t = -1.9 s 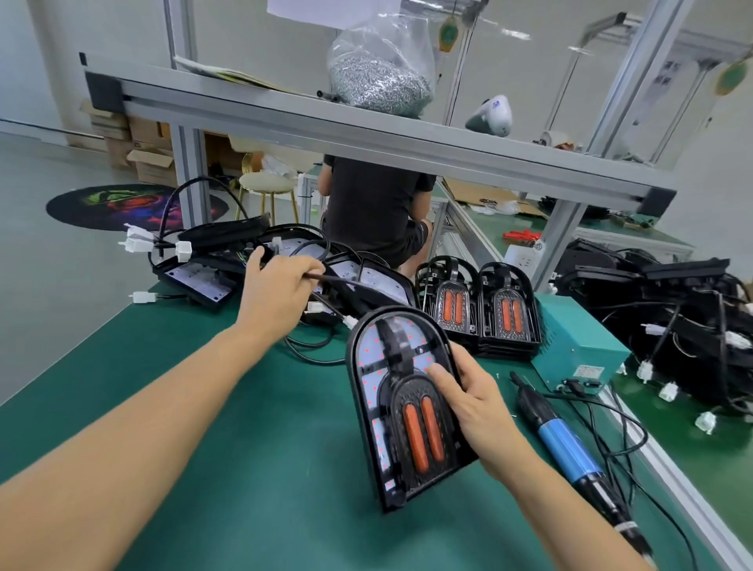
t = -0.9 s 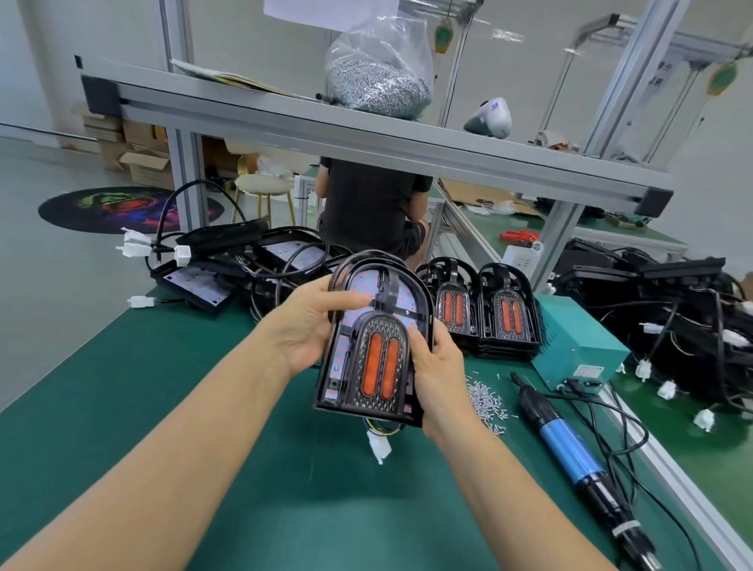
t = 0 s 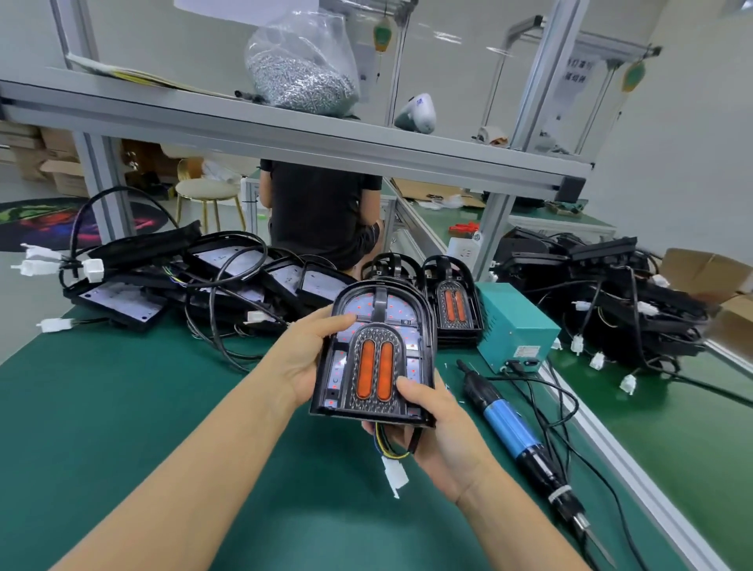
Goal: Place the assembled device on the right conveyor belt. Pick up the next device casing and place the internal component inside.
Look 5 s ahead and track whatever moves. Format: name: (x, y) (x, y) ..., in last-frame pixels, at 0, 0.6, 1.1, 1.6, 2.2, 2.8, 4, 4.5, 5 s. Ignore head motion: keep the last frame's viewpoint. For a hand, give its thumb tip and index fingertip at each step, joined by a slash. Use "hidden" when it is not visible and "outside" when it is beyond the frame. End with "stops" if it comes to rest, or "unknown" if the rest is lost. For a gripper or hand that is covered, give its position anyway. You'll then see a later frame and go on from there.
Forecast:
assembled black lamp with orange strips: (376, 353) (524, 352) (643, 386) (697, 416) (688, 420) (682, 413) (656, 404) stops
left hand: (360, 321)/(371, 311) (497, 354)/(504, 351) (611, 358)/(626, 367) (661, 372)/(692, 387) (609, 452)/(626, 441) (592, 431)/(602, 410) (480, 377)/(466, 345) (370, 390)/(356, 350) (295, 413)/(284, 383)
right hand: (393, 386)/(380, 362) (541, 369)/(518, 356) (667, 397)/(662, 384) (702, 430)/(711, 425) (701, 443)/(722, 447) (708, 426)/(723, 445) (513, 361)/(531, 343) (389, 367)/(406, 341) (322, 321)/(337, 287)

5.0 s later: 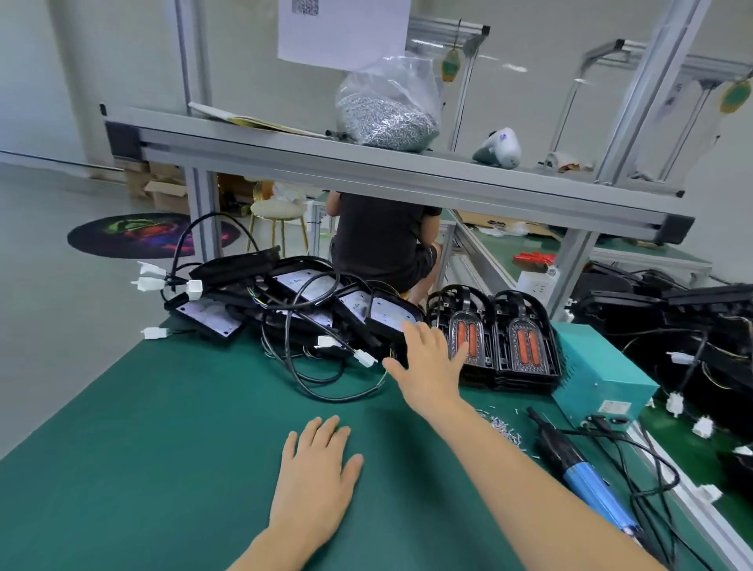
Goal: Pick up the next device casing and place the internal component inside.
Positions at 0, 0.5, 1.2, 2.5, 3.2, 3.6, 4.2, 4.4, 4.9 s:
black casing with white LED board and cable: (392, 317) (391, 317) (390, 317) (347, 442) (354, 452) (354, 443) stops
left hand: (358, 447)/(348, 413) (302, 368)/(277, 345) (315, 349)/(325, 340) (213, 414)/(217, 400) (325, 419)/(340, 420) (310, 417)/(321, 417) stops
right hand: (389, 353)/(405, 319) (403, 341)/(404, 328) (417, 340)/(406, 329) (414, 498)/(389, 492) (397, 508)/(387, 500) (422, 423)/(421, 403) (471, 384)/(473, 348) (485, 379)/(484, 358) (498, 373)/(480, 358)

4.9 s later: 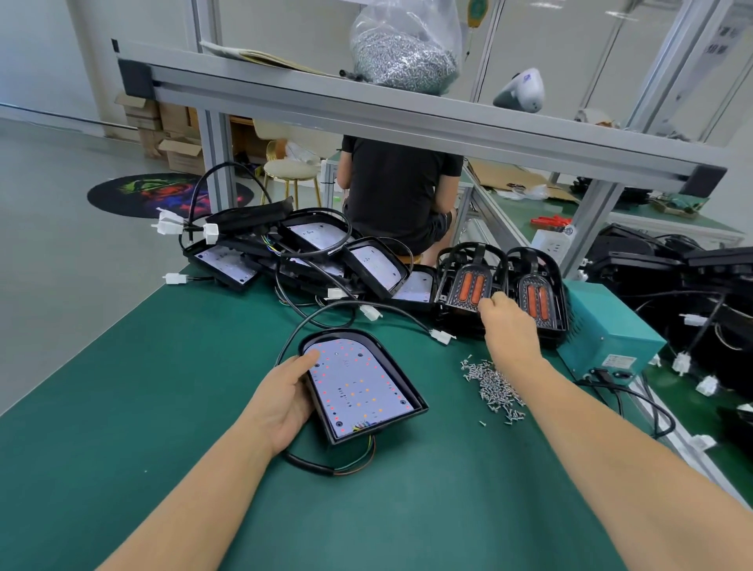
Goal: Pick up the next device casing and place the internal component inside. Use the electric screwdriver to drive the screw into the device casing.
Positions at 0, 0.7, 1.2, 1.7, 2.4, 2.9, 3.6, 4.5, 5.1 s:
black casing with white LED board and cable: (361, 386) (355, 381) (358, 386) (359, 387) (369, 395) (379, 400) (368, 394) stops
black insert with two orange strips: (469, 284) (361, 372) (360, 387) (362, 386) (371, 392) (386, 396) stops
left hand: (318, 356)/(333, 356) (307, 345)/(338, 346) (312, 350)/(335, 348) (313, 362)/(331, 359) (318, 358)/(296, 374) (377, 333)/(375, 315) (469, 421)/(475, 414) (487, 419)/(486, 419) (504, 418)/(515, 428)
right hand: (506, 325)/(489, 311) (422, 411)/(406, 405) (414, 409)/(407, 412) (439, 425)/(409, 410) (470, 411)/(445, 389) (574, 425)/(596, 415) (562, 423)/(593, 414) (566, 427)/(591, 419) (568, 434)/(596, 439)

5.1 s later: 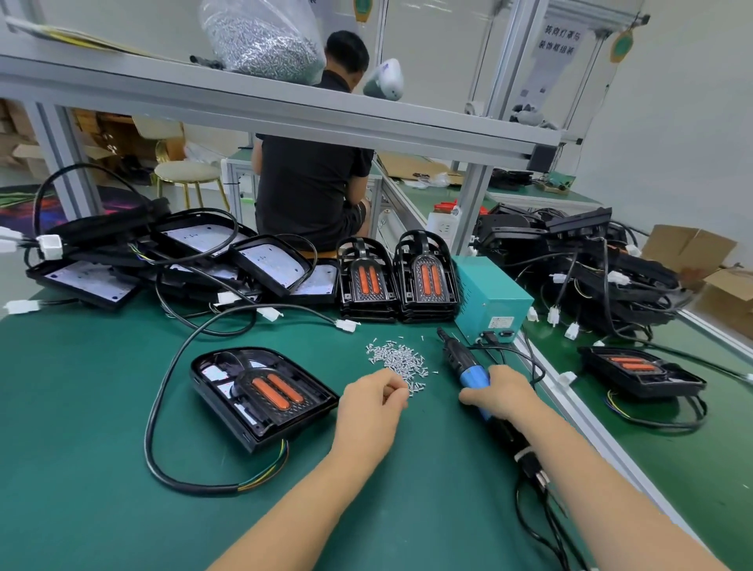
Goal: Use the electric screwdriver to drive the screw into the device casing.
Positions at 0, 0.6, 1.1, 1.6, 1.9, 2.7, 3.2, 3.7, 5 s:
black casing with white LED board and cable: (264, 397) (264, 397) (264, 397) (264, 397) (264, 397) (264, 397) (264, 397) (264, 397) (288, 400)
blue and black electric screwdriver: (480, 386) (496, 305) (460, 279) (433, 280) (434, 288) (427, 287) (429, 286) (428, 296) (397, 299)
small silver screw: (404, 390) (355, 349) (312, 346) (306, 350) (301, 348) (300, 350) (303, 349) (298, 346) (284, 354)
left hand: (399, 391)/(408, 398) (349, 354)/(350, 342) (310, 354)/(317, 342) (302, 356)/(309, 348) (294, 349)/(299, 349) (293, 352)/(300, 353) (295, 353)/(302, 352) (290, 348)/(296, 344) (255, 351)/(245, 359)
right hand: (463, 394)/(485, 394) (482, 262)/(495, 255) (468, 231)/(474, 224) (440, 235)/(451, 221) (446, 246)/(456, 236) (437, 244)/(448, 232) (440, 244)/(450, 232) (440, 255)/(449, 248) (401, 269)/(417, 252)

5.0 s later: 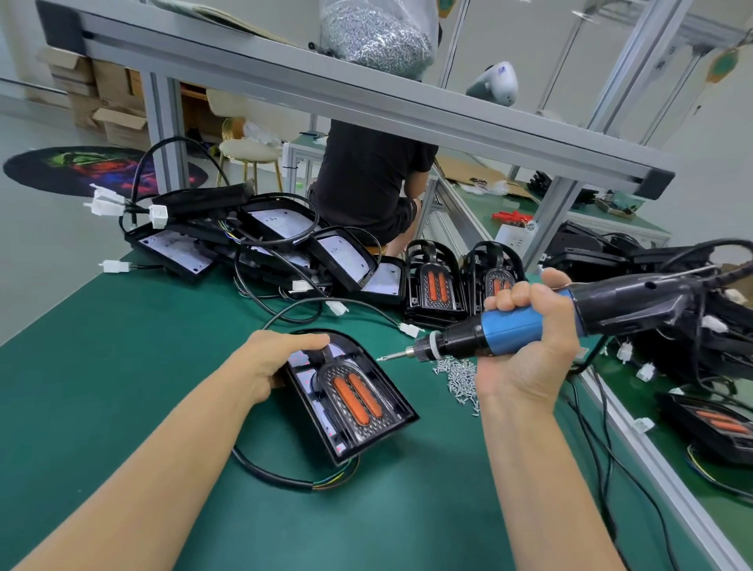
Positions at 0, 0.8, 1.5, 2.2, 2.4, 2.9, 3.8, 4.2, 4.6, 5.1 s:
black casing with white LED board and cable: (348, 397) (362, 405) (363, 405) (358, 403) (357, 402) (355, 402) (345, 402) (336, 398) stops
black insert with two orange strips: (353, 394) (371, 403) (372, 404) (368, 400) (366, 400) (365, 399) (352, 396) (339, 392) stops
blue and black electric screwdriver: (524, 326) (443, 300) (438, 301) (426, 302) (420, 301) (412, 305) (541, 334) (632, 381) (664, 403) (660, 414)
small silver screw: (380, 359) (339, 355) (336, 357) (328, 357) (326, 357) (324, 358) hidden hidden hidden hidden
left hand: (331, 345)/(315, 350) (336, 350)/(328, 341) (336, 350)/(328, 341) (327, 352)/(321, 343) (327, 353)/(320, 344) (327, 353)/(320, 345) (315, 350)/(307, 361) (318, 343)/(308, 324) (483, 405)/(488, 405) (478, 405)/(479, 411)
right hand: (520, 292)/(539, 275) (435, 268)/(455, 253) (430, 268)/(447, 253) (414, 274)/(441, 253) (413, 268)/(427, 263) (395, 280)/(418, 276) (539, 294)/(569, 281) (644, 340)/(658, 324) (676, 364)/(702, 357) (663, 374)/(695, 369)

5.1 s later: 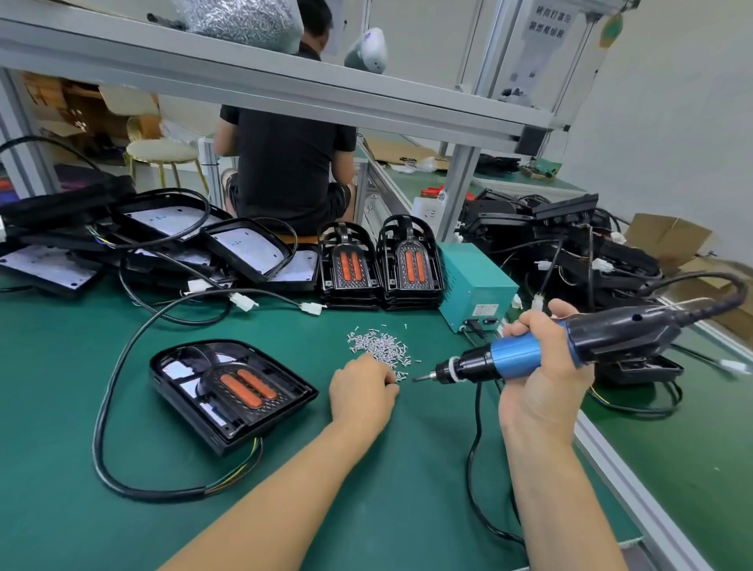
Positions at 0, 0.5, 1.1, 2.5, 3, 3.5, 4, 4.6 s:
black insert with two orange strips: (241, 386) (241, 386) (241, 386) (239, 394) (237, 388) (224, 378) stops
blue and black electric screwdriver: (527, 352) (549, 357) (532, 330) (353, 326) (386, 323) (478, 347) (487, 352) (491, 326)
small silver screw: (397, 379) (403, 373) (368, 351) (278, 383) hidden hidden hidden hidden
left hand: (392, 375)/(394, 381) (396, 371)/(403, 369) (360, 357)/(373, 352) (264, 370)/(264, 383) (262, 367)/(264, 379) (338, 342)/(342, 347) (337, 363)/(349, 369) (291, 345)/(293, 351)
right hand: (527, 314)/(551, 305) (553, 317)/(571, 311) (545, 286)/(554, 281) (344, 291)/(343, 295) (383, 285)/(396, 279) (476, 309)/(497, 299) (488, 313)/(505, 306) (508, 284)/(513, 279)

